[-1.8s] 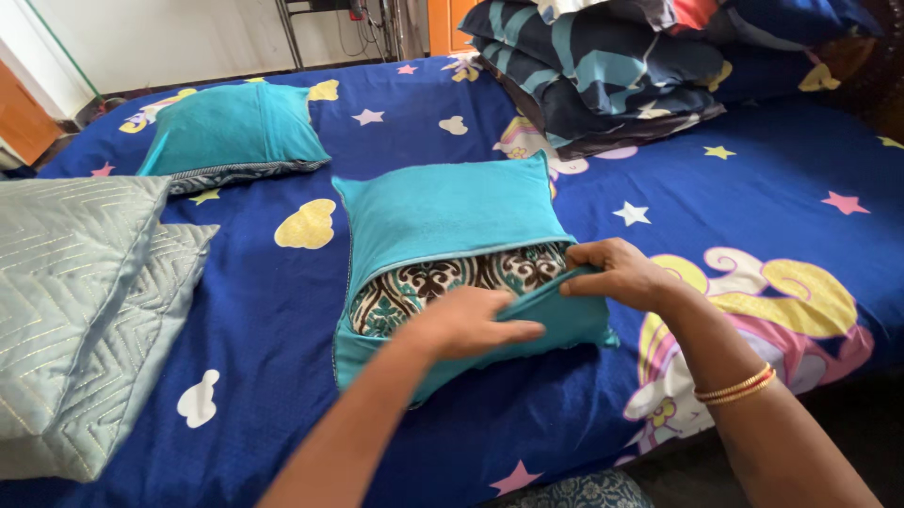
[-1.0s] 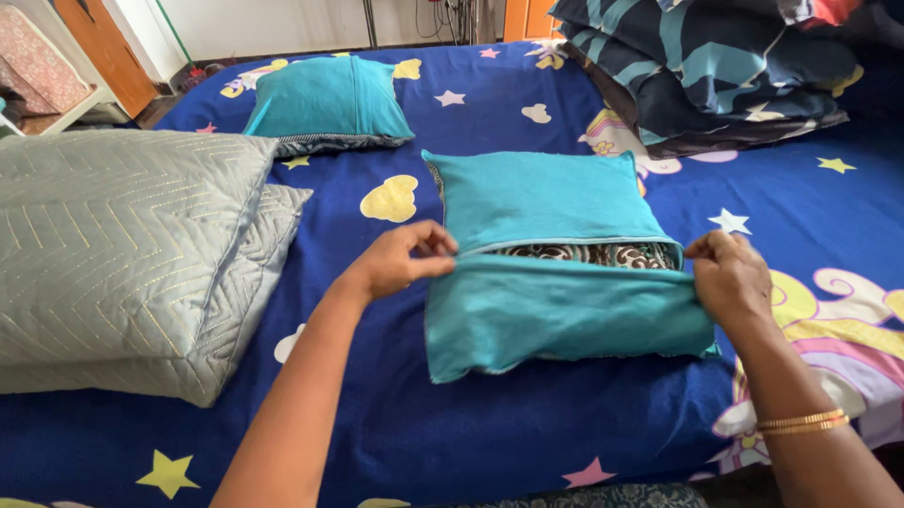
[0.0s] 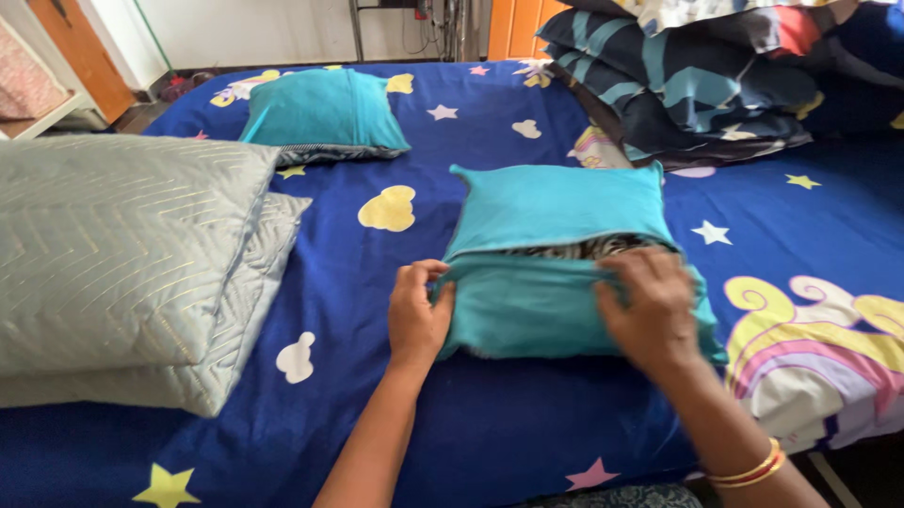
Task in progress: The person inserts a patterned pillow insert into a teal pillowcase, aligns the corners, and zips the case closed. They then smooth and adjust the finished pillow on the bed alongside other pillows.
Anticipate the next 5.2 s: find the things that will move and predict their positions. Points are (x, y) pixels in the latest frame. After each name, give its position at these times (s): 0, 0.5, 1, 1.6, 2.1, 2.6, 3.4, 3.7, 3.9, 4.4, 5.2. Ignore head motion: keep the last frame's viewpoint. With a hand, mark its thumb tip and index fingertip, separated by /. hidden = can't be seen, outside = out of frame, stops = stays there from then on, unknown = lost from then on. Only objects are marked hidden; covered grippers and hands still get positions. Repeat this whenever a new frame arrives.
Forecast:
teal pillowcase with floral front: (568, 257) (525, 246) (443, 251) (437, 241) (445, 239) (444, 247) (460, 243) (441, 247) (434, 258) (444, 256) (444, 249)
brown and white patterned pillow insert: (572, 250) (513, 250) (421, 254) (409, 249) (414, 242) (400, 263) (445, 257) (438, 262) stops
left hand: (452, 285)/(441, 265) (430, 260)/(400, 232) (523, 277)/(514, 253) (507, 267)/(494, 248) (521, 250)/(504, 238) (507, 244)/(508, 237) (478, 294)/(476, 268) (452, 330)/(424, 273) (455, 334)/(427, 277) (442, 322)/(424, 277) (453, 328)/(427, 279)
right hand: (597, 290)/(603, 266) (625, 233)/(626, 218) (531, 234)/(534, 220) (532, 294)/(536, 286) (567, 213)/(556, 216) (540, 244)/(537, 241) (547, 238)/(538, 245) (515, 172)/(517, 146) (489, 208)/(471, 196) (479, 218)/(466, 214) (549, 300)/(546, 289)

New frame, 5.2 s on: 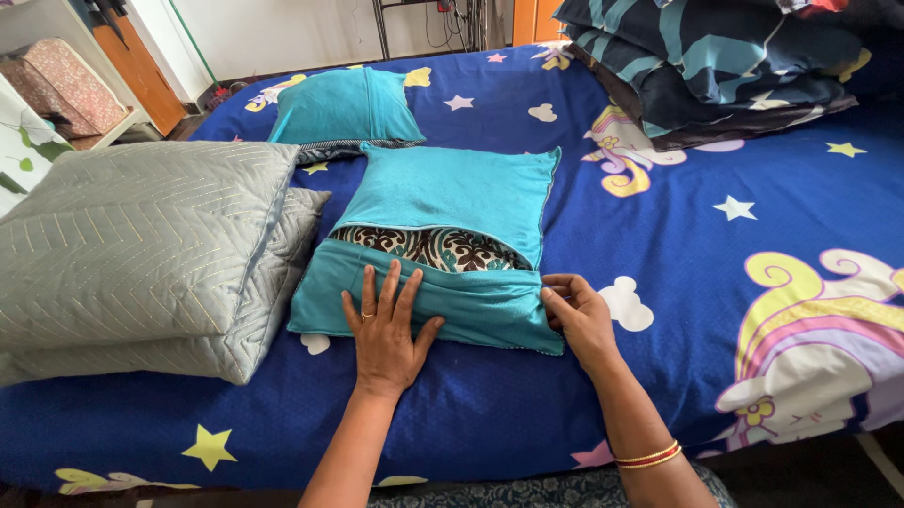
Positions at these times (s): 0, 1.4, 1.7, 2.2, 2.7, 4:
teal pillowcase with floral front: (438, 243) (443, 238) (445, 239) (440, 240) (489, 243) (447, 256)
brown and white patterned pillow insert: (435, 248) (435, 248) (435, 248) (435, 248) (491, 225) (515, 258)
left hand: (445, 319)/(418, 272) (538, 288)/(541, 265) (545, 288)/(549, 287) (537, 311)/(540, 301) (413, 303)/(385, 286) (408, 311)/(420, 305)
right hand: (544, 290)/(545, 280) (549, 271)/(542, 289) (550, 275)/(541, 287) (543, 282)/(543, 285) (606, 227)/(606, 220) (403, 317)/(401, 306)

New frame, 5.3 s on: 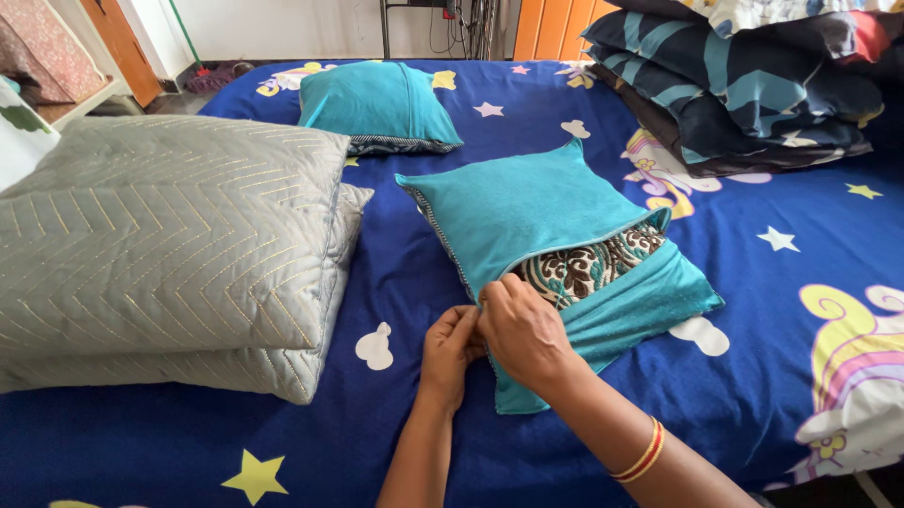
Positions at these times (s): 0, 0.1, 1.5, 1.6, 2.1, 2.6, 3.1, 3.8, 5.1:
teal pillowcase with floral front: (554, 261) (556, 260) (551, 263) (545, 270) (576, 256) (568, 270) (553, 270) stops
left hand: (470, 310)/(485, 313) (469, 304)/(482, 315) (663, 272)/(648, 250) (653, 272)/(640, 259) (592, 277)/(584, 260) (519, 264)/(499, 259) (464, 283)/(451, 264) (460, 259)/(441, 266) (554, 245)/(528, 208)
right hand: (484, 309)/(488, 300) (484, 308)/(489, 304) (679, 240)/(687, 243) (676, 248)/(680, 253) (687, 265)/(678, 244) (634, 289)/(633, 275) (634, 272)/(645, 288) (658, 288)/(657, 295) (584, 259)/(584, 219)

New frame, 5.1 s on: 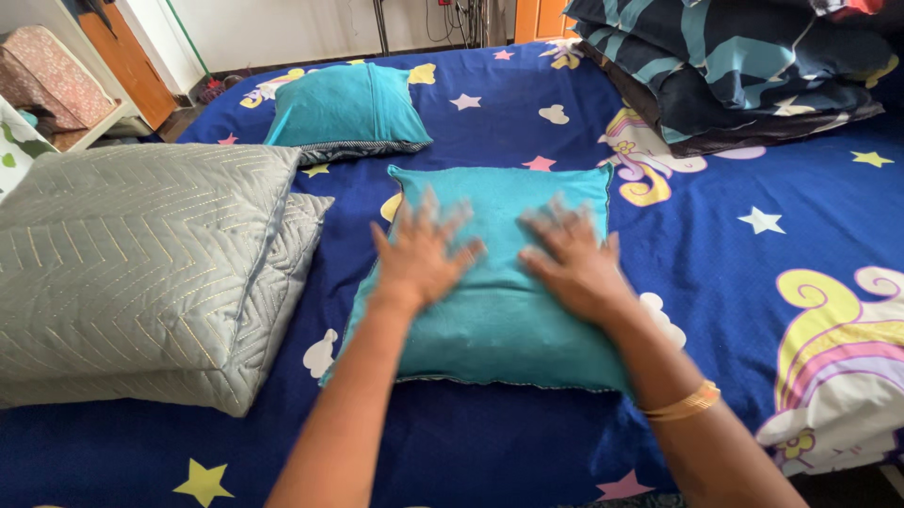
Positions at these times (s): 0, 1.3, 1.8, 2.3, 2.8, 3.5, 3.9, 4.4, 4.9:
teal pillowcase with floral front: (494, 275) (500, 288) (496, 260) (482, 260) (489, 251) (466, 218) (464, 217) (476, 222) (465, 215)
left hand: (485, 247)/(467, 209) (348, 253)/(359, 234) (424, 175)/(411, 157) (321, 209)/(322, 205) (354, 209)/(358, 200) (340, 234)/(328, 219) (402, 275)/(395, 235) (403, 295)/(409, 277) (451, 298)/(441, 192)
right hand: (520, 261)/(525, 218) (616, 261)/(605, 226) (566, 165)/(550, 174) (587, 194)/(578, 179) (598, 200)/(575, 189) (610, 223)/(604, 196) (553, 261)/(541, 227) (557, 287)/(541, 274) (512, 289)/(517, 190)

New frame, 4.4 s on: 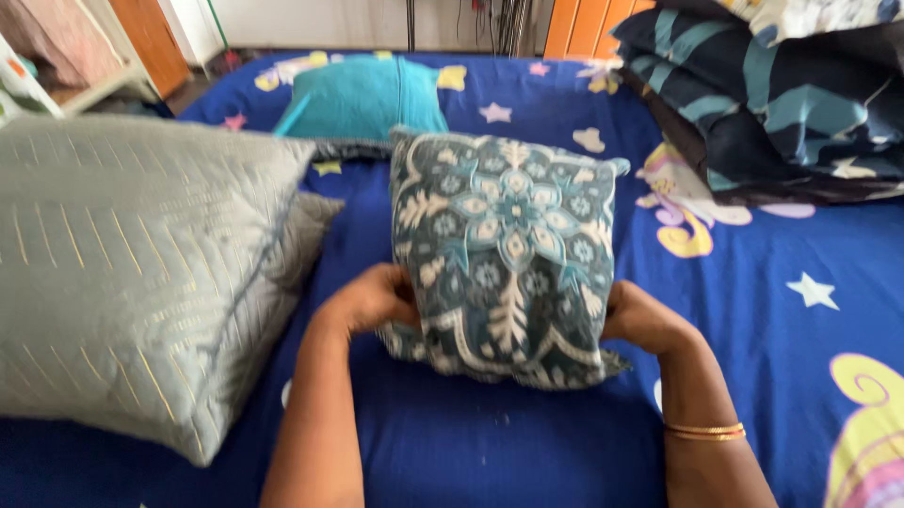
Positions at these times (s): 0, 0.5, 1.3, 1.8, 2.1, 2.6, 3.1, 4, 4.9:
teal pillowcase with floral front: (508, 254) (505, 250) (500, 255) (517, 340) (517, 330) (521, 338) (518, 338) (517, 345) (541, 359)
left hand: (417, 330)/(424, 307) (476, 348)/(481, 221) (405, 248)/(377, 192) (371, 268)/(371, 210) (520, 365)/(516, 287) (565, 339)/(551, 294) (621, 332)/(590, 268) (634, 315)/(606, 255) (573, 308)/(557, 258)
right hand: (592, 339)/(573, 321) (551, 346)/(570, 229) (592, 260)/(611, 213) (709, 244)/(692, 241) (581, 285)/(572, 253) (637, 257)/(633, 245) (667, 244)/(669, 238) (678, 266)/(680, 264) (607, 322)/(626, 267)

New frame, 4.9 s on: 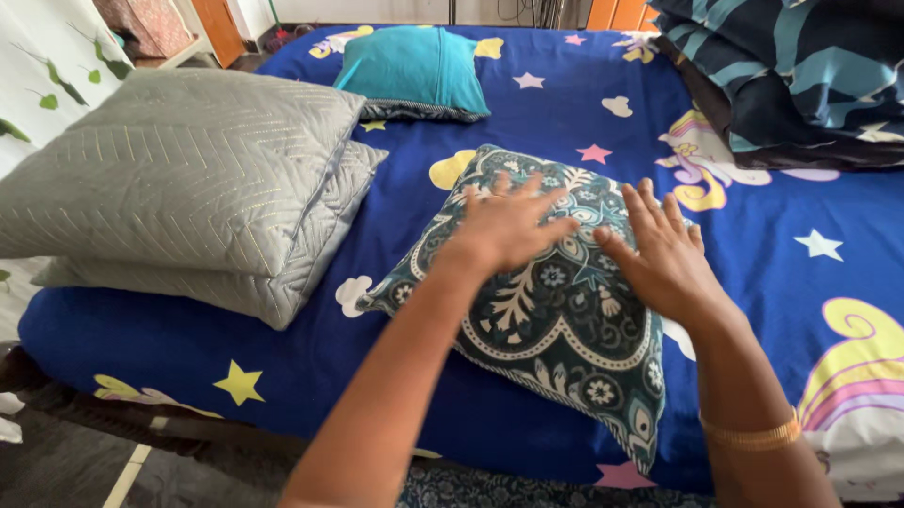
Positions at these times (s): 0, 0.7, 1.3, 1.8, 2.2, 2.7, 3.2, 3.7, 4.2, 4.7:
teal pillowcase with floral front: (544, 275) (478, 271) (439, 258) (490, 255) (504, 252) (319, 351) outside outside (298, 25) (309, 41)
teal pillow with striped trim: (411, 73) (411, 73) (411, 73) (411, 73) (411, 73) (411, 73) (411, 73) (411, 73) (411, 73) (437, 64)
left hand: (572, 229)/(563, 190) (519, 214)/(508, 180) (418, 239)/(399, 216) (413, 268)/(428, 250) (414, 288)/(422, 242) (373, 263)/(376, 227) outside (268, 222)/(242, 159) (260, 197)/(235, 130) (267, 211)/(244, 145)
right hand: (600, 242)/(624, 199) (529, 223)/(534, 187) (662, 302)/(665, 285) (626, 338)/(619, 303) (637, 356)/(641, 308) (623, 313)/(621, 279) (356, 40)/outside outside (385, 91)/(389, 96) (485, 90)/(484, 101)

